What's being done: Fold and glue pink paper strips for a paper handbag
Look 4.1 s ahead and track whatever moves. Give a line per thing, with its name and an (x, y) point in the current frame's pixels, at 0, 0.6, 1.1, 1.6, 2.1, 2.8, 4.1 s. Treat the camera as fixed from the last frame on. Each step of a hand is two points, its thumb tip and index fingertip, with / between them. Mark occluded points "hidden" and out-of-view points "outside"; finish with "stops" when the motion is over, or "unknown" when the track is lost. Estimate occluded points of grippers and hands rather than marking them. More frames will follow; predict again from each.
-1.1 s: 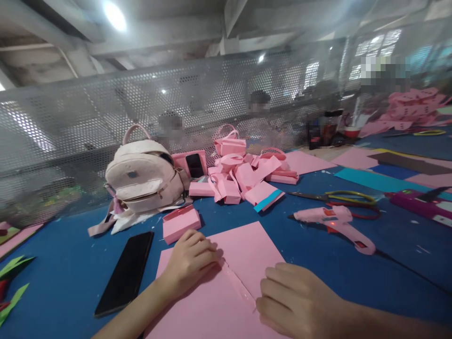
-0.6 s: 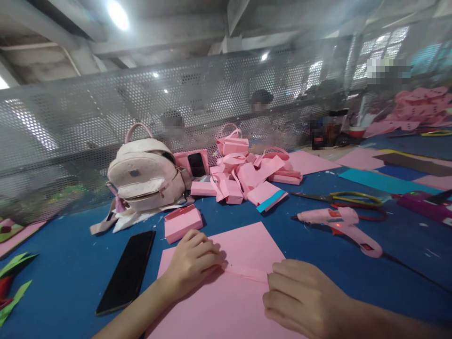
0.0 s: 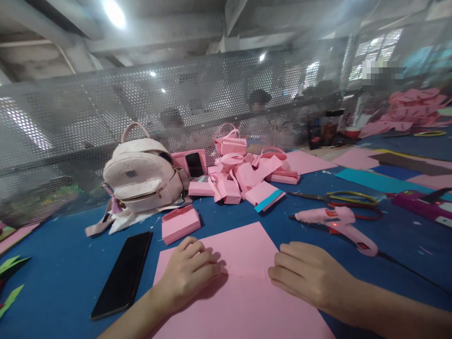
folded pink paper strip: (247, 272) (244, 271) (245, 270) (244, 271) (255, 267) (211, 271) (196, 249)
open pink paper handbag body: (181, 224) (181, 224) (181, 224) (181, 224) (181, 224) (188, 236) (188, 233)
left hand: (222, 268)/(224, 269) (222, 266)/(227, 267) (222, 265)/(225, 269) (223, 267)/(227, 270) (177, 222)/(183, 222) (193, 236)/(188, 239) (191, 246)/(191, 248)
right hand: (276, 270)/(276, 279) (272, 270)/(268, 278) (271, 269)/(270, 272) (274, 265)/(268, 270) (275, 247)/(275, 254) (228, 242)/(227, 246) (206, 230)/(205, 221)

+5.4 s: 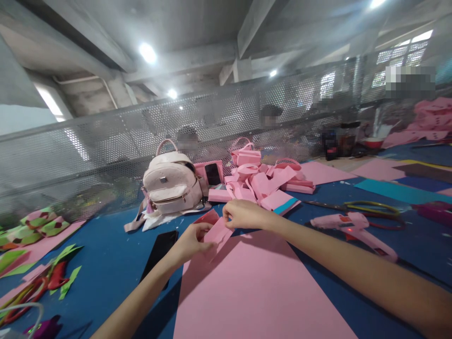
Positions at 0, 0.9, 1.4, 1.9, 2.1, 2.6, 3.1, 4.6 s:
left hand: (216, 246)/(221, 233) (217, 245)/(221, 233) (216, 245)/(220, 234) (214, 253)/(219, 240) (213, 252)/(217, 244) (207, 246)/(212, 246) stops
right hand: (227, 228)/(225, 221) (224, 228)/(224, 222) (219, 238)/(216, 221) (228, 230)/(226, 226) (231, 233)/(230, 228) (230, 234)/(235, 227) (231, 233)/(228, 226) (225, 234)/(221, 226)

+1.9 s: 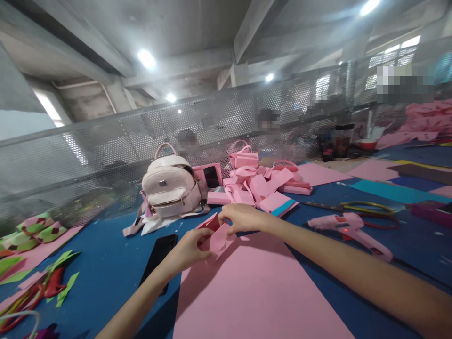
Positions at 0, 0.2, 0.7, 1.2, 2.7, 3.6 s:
left hand: (213, 256)/(218, 242) (212, 254)/(216, 246) (206, 249)/(211, 249) (209, 246)/(208, 249) (212, 244)/(208, 248) (213, 238)/(205, 246)
right hand: (226, 232)/(224, 228) (230, 236)/(228, 231) (229, 236)/(233, 230) (230, 235)/(227, 228) (224, 236)/(220, 228) (229, 232)/(223, 225)

